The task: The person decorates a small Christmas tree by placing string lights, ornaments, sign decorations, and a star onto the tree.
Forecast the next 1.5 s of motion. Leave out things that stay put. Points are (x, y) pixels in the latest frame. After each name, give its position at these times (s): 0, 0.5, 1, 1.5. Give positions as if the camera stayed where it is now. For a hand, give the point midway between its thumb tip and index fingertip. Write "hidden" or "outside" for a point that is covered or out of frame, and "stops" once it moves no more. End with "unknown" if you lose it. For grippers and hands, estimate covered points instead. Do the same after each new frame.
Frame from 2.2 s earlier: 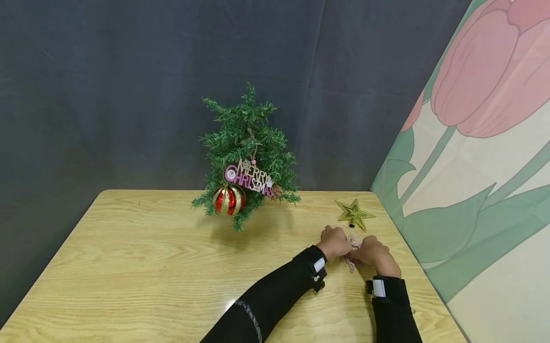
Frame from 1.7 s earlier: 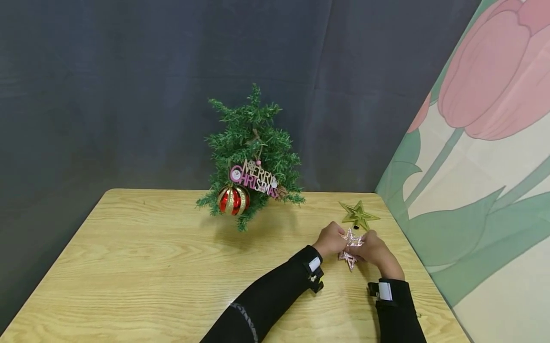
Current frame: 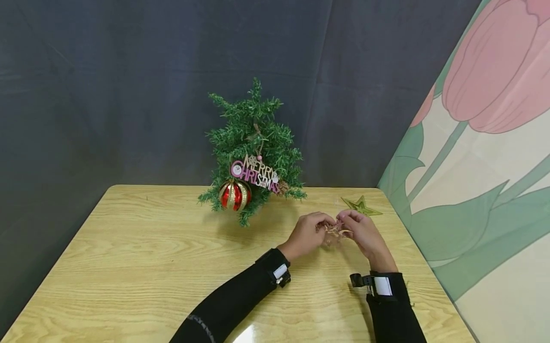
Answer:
pink glitter star ornament: (333, 234) (331, 233) (316, 239) (302, 219)
left hand: (336, 226) (332, 225) (329, 205) (313, 186)
right hand: (345, 216) (347, 204) (331, 206) (324, 185)

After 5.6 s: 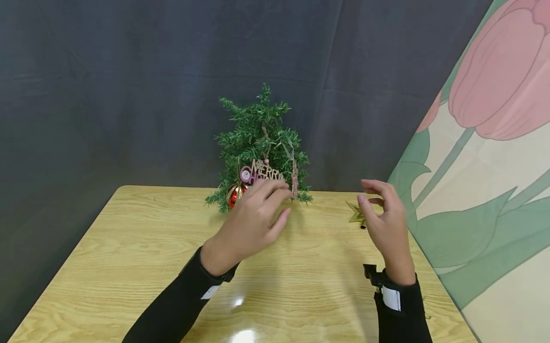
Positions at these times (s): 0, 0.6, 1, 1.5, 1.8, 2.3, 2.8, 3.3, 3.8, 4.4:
gold star tree topper: (359, 214) (359, 214) (359, 214) (359, 214) (359, 214) (360, 216) (354, 225) (351, 219) (354, 207) (350, 186)
left hand: (298, 203) (317, 245) (328, 225) (336, 211) (355, 213) (356, 214) (353, 222) (350, 220) (352, 210) (345, 185)
right hand: (366, 189) (391, 198) (394, 204) (390, 215) (385, 212) (374, 218) (366, 229) (362, 222) (369, 209) (367, 188)

